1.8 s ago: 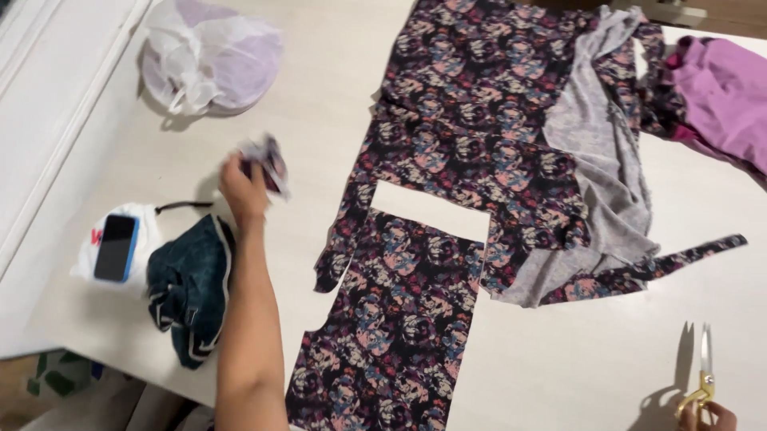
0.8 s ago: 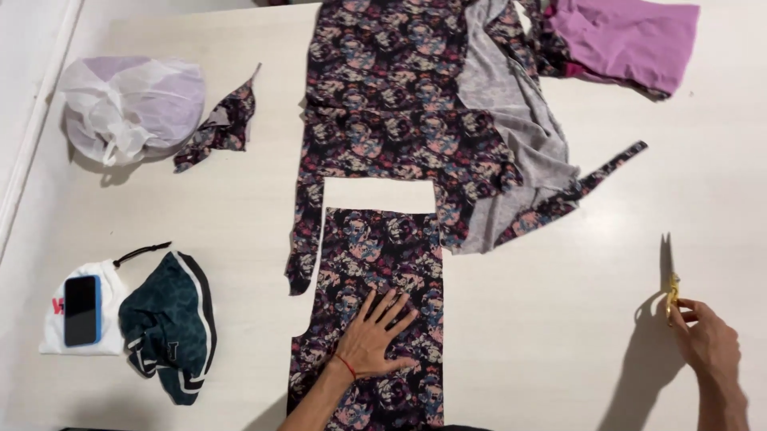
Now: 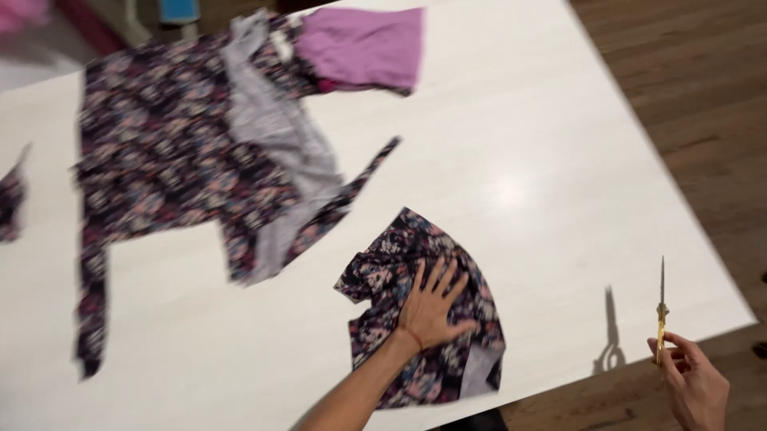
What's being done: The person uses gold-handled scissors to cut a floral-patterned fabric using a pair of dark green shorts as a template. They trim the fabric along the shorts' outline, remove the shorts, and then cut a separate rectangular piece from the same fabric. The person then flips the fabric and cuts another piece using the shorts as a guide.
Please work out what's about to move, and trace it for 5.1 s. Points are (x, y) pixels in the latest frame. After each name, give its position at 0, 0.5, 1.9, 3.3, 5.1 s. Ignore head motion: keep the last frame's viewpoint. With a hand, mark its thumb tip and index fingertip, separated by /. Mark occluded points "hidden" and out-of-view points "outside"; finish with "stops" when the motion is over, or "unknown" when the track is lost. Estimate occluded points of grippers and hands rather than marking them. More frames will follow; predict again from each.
gold-handled scissors: (662, 312) outside (307, 341) (240, 280) (240, 280)
cut floral fabric panel: (422, 314) (502, 244) (393, 286) stops
large floral fabric: (204, 162) (204, 162) (204, 162) (57, 194) (31, 273)
left hand: (478, 325)/(468, 274) (580, 254)/(560, 214) outside/(233, 417) outside (64, 187)/(55, 168)
right hand: (653, 343)/(660, 340) (759, 401)/(762, 399) (311, 369)/(320, 355) (75, 319)/(93, 277) unknown

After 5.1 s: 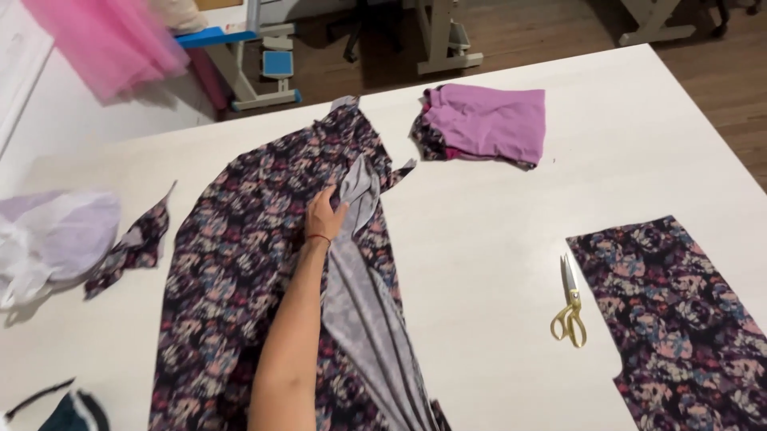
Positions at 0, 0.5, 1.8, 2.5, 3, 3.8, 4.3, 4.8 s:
large floral fabric: (288, 293) (298, 285) (295, 292) (301, 279) (305, 277) (308, 280) (391, 326) (378, 336)
left hand: (348, 206)/(337, 189) (278, 179)/(277, 180) (295, 232)/(302, 216) (230, 178)/(237, 179) (267, 202)/(271, 184) (77, 231)/(94, 201) outside outside

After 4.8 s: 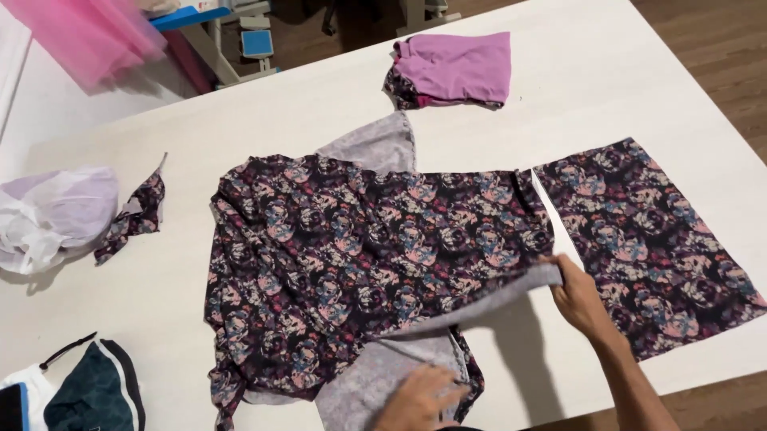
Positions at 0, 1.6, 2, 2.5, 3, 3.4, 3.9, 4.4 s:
large floral fabric: (360, 263) (344, 302) (344, 297) (349, 307) (346, 307) (338, 300) (334, 290) (339, 291)
right hand: (552, 274)/(542, 268) (566, 355)/(567, 336) (521, 365)/(518, 343) (525, 410)/(535, 359) (500, 316)/(502, 290) (455, 255)/(467, 224) (487, 284)/(501, 277) (541, 367)/(535, 336)

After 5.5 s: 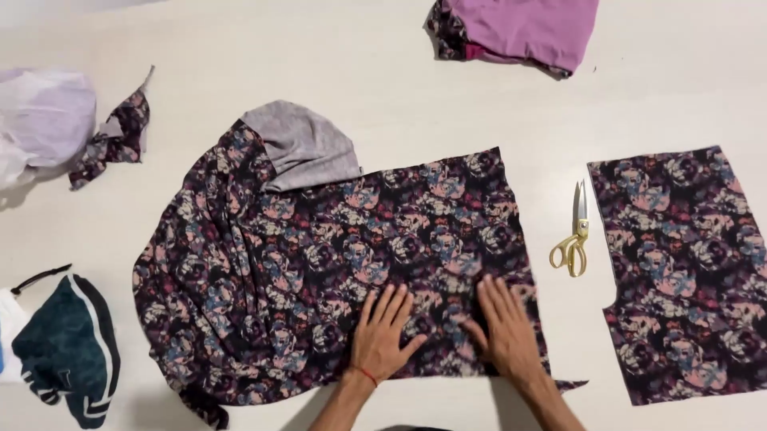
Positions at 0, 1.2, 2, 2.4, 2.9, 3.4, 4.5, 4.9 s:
large floral fabric: (330, 263) (329, 264) (332, 268) (326, 268) (326, 268) (307, 253) (303, 225) (302, 220)
left hand: (425, 330)/(410, 287) (406, 342)/(393, 304) (470, 244)/(469, 227) (453, 329)/(452, 314) (303, 395)/(303, 383) (294, 318)/(286, 302) (305, 188)/(300, 192) (380, 215)/(375, 192)
right hand: (462, 324)/(478, 283) (508, 366)/(523, 330) (537, 377)/(553, 379) (545, 382)/(562, 386) (548, 400)/(546, 387) (579, 308)/(566, 305) (509, 165)/(518, 144) (466, 208)/(468, 185)

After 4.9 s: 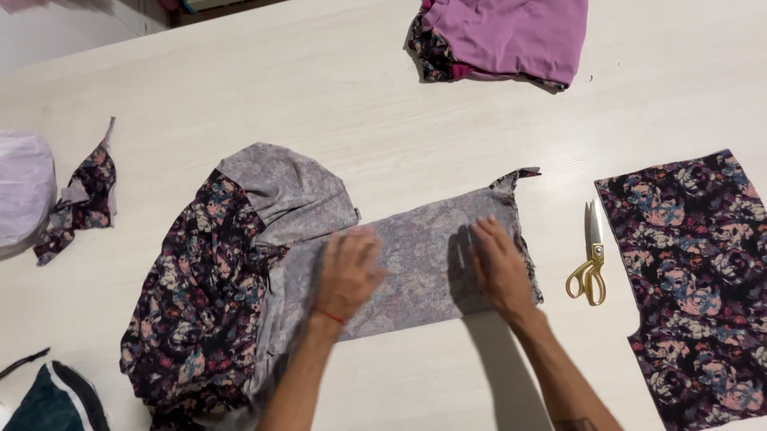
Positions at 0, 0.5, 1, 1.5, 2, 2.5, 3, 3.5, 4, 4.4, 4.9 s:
large floral fabric: (300, 275) (299, 277) (300, 292) (279, 301) stops
dark green shorts: (55, 401) (55, 401) (55, 401) (55, 401) (65, 427) outside outside outside outside outside outside
left hand: (383, 263)/(375, 239) (434, 304)/(422, 250) (311, 348)/(264, 317) outside outside outside outside outside outside outside outside
right hand: (474, 245)/(474, 222) (448, 271)/(475, 225) (438, 321)/(450, 266) (391, 397)/(387, 345) outside/(343, 398) outside outside outside outside outside outside

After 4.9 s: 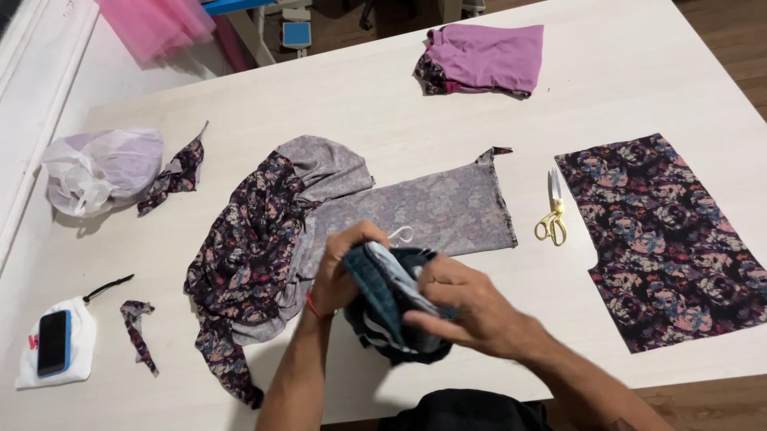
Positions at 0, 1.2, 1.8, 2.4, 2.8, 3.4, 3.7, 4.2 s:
dark green shorts: (393, 299) (412, 272) (382, 307) (401, 317) (417, 342) (435, 343) (434, 314) (473, 261)
left hand: (375, 255)/(385, 258) (319, 268)/(327, 261) (351, 306)/(350, 265) (394, 284)/(391, 285) (407, 350)/(422, 298) (356, 328)/(356, 302) (370, 270)/(382, 242) (443, 299)/(424, 229)
right hand: (409, 320)/(426, 316) (469, 213)/(463, 212) (452, 274)/(463, 276) (463, 338)/(443, 298) (430, 332)/(426, 318) (486, 356)/(498, 329) (502, 305)/(469, 303) (512, 283)/(494, 203)

